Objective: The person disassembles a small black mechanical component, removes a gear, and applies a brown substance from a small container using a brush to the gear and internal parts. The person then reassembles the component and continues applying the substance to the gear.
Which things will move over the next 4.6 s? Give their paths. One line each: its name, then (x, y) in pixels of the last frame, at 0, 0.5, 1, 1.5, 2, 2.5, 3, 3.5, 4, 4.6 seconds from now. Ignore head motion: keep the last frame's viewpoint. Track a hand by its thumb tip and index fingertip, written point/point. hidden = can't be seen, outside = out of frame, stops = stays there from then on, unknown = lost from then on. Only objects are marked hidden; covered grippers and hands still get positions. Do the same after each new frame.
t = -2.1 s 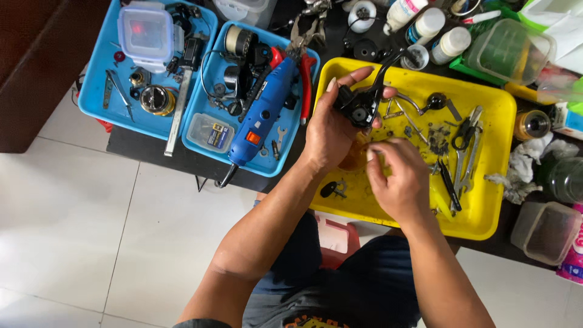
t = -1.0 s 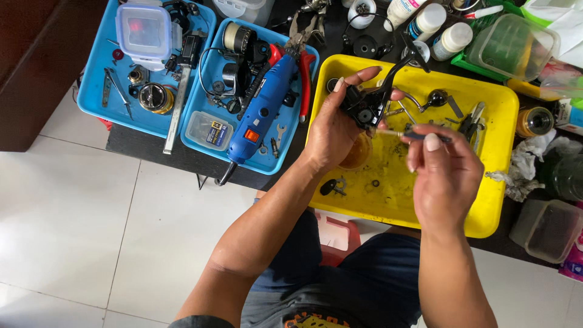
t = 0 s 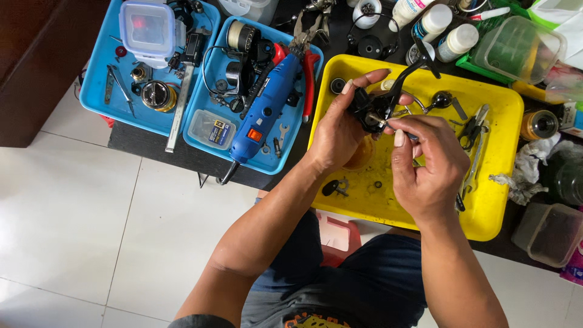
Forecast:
black fishing reel body: (374, 107) (375, 108) (366, 104) (360, 99) (360, 99) (369, 104) stops
small thin brush with dark handle: (399, 129) (399, 132) (414, 144) (374, 148) (391, 150) (407, 131) (397, 130) (391, 127) (384, 129) (384, 133)
left hand: (350, 84)/(386, 74) (350, 85)/(386, 74) (341, 81)/(377, 71) (333, 78)/(369, 65) (334, 77)/(369, 66) (343, 81)/(380, 70) (346, 83)/(383, 72) stops
right hand: (403, 132)/(393, 123) (398, 133)/(387, 122) (430, 146)/(422, 139) (369, 149)/(368, 141) (402, 147)/(394, 147) (418, 138)/(411, 130) (403, 132)/(392, 127) (401, 137)/(390, 123) (395, 151)/(380, 130) (395, 155)/(379, 138)

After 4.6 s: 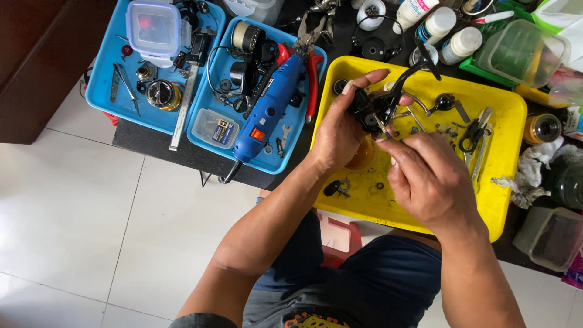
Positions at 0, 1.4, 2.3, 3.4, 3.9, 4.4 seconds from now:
black fishing reel body: (374, 107) (364, 100) (373, 105) stops
small thin brush with dark handle: (387, 135) (379, 151) (404, 120) (393, 130) (383, 128) (383, 133)
left hand: (351, 85)/(386, 76) (339, 81)/(372, 70) (350, 84)/(384, 73) stops
right hand: (398, 156)/(382, 140) (385, 151)/(383, 156) (413, 120)/(403, 114) (401, 147)/(390, 131) (391, 150)/(379, 130) (389, 152)/(379, 137)

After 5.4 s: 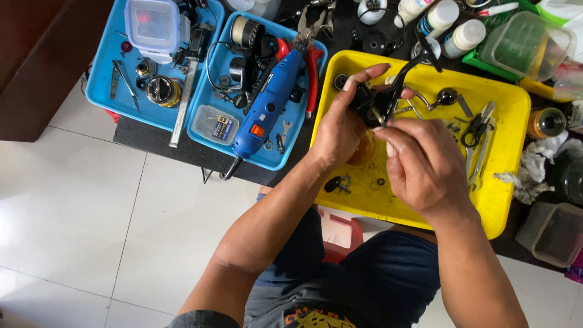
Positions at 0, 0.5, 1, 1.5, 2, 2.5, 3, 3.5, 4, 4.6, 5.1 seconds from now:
black fishing reel body: (376, 101) (365, 99) (360, 98) (359, 97) (364, 99) (368, 100) stops
small thin brush with dark handle: (384, 125) (421, 148) (401, 147) (386, 146) (410, 136) (396, 118) (394, 119) (389, 118) (387, 118) (375, 128) (379, 127)
left hand: (352, 81)/(386, 69) (336, 75)/(379, 63) (330, 73)/(374, 61) (330, 74)/(373, 60) (335, 75)/(379, 61) (340, 78)/(382, 65) stops
right hand: (390, 147)/(380, 129) (445, 159)/(431, 152) (374, 154)/(373, 147) (390, 146)/(384, 142) (438, 137)/(421, 132) (414, 118)/(398, 113) (414, 121)/(397, 115) (403, 123)/(391, 114) (404, 125)/(390, 118) (387, 150)/(371, 129) (392, 150)/(378, 129)

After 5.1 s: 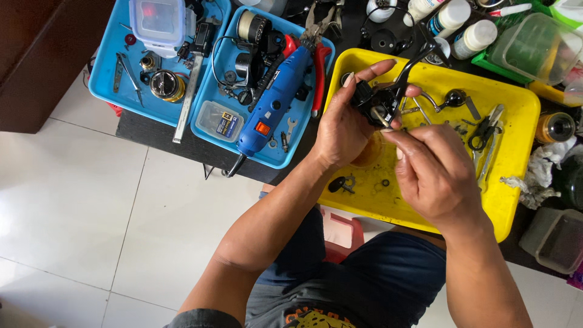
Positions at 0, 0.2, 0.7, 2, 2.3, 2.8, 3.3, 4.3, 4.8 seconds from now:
small thin brush with dark handle: (389, 128) (393, 124) (384, 129) (397, 128) (394, 128) (395, 128) (409, 131) (407, 165) (380, 161)
left hand: (352, 77)/(393, 65) (353, 78)/(394, 65) (352, 78)/(391, 66) (351, 77)/(393, 65) (352, 78)/(394, 65) (354, 79)/(394, 64) (353, 76)/(394, 63) (342, 75)/(382, 60) (339, 81)/(382, 61)
right hand: (402, 152)/(388, 129) (404, 149)/(391, 127) (396, 152)/(382, 132) (412, 143)/(404, 128) (408, 143)/(400, 124) (407, 147)/(399, 130) (429, 148)/(420, 134) (416, 176)/(420, 159) (451, 186)/(461, 170)

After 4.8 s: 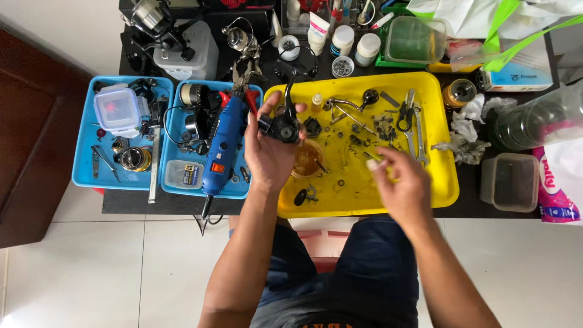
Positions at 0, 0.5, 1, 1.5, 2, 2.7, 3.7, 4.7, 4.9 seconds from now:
black fishing reel body: (282, 125) (277, 143) (276, 143) (277, 145) (281, 146) (303, 164) (362, 179) (372, 183) (373, 182)
round metal gear with shaft: (386, 153) (386, 153) (386, 153) (387, 153) (377, 151) (317, 155) (413, 148) (414, 159) (398, 158)
left hand: (248, 114)/(276, 91) (244, 136)/(271, 114) (244, 135)/(272, 113) (245, 138)/(272, 116) (253, 140)/(277, 115) (305, 164)/(304, 138) (368, 171)/(365, 152) (381, 192)/(367, 157) (379, 191)/(365, 161)
right hand: (377, 166)/(379, 151) (401, 128)/(400, 119) (414, 127)/(406, 114) (391, 160)/(390, 144) (385, 168)/(383, 144) (315, 165)/(317, 142) (414, 159)/(414, 135) (415, 169)/(415, 148) (399, 167)/(400, 146)

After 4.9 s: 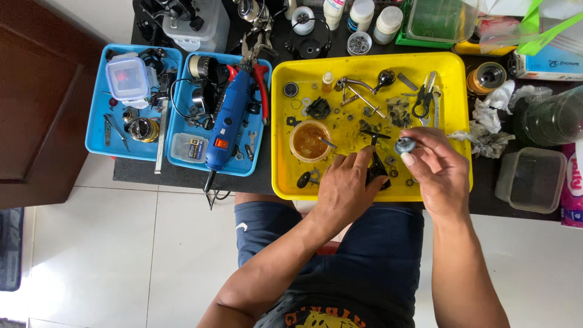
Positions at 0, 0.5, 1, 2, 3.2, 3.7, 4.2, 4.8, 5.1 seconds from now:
black fishing reel body: (376, 169) (344, 176) stops
small thin brush with dark handle: (327, 142) hidden hidden (313, 137) (330, 129) (326, 127) (317, 135) (320, 140) (329, 138)
round metal gear with shaft: (405, 145) (337, 143) (306, 142) (282, 140) (295, 143) (291, 144) (292, 141) (293, 141) (296, 143)
left hand: (383, 179)/(371, 147) (324, 150)/(330, 141) (305, 149)/(304, 132) (289, 151)/(280, 127) (302, 156)/(295, 134) (297, 159)/(293, 137) (299, 156)/(289, 138) (298, 152)/(289, 141) (293, 150)/(293, 140)
right hand: (405, 155)/(409, 133) (343, 153)/(335, 129) (313, 153)/(300, 125) (317, 142)/(314, 134) (346, 125)/(346, 118) (341, 124)/(339, 117) (336, 136)/(332, 131) (337, 142)/(332, 133) (347, 139)/(347, 135)

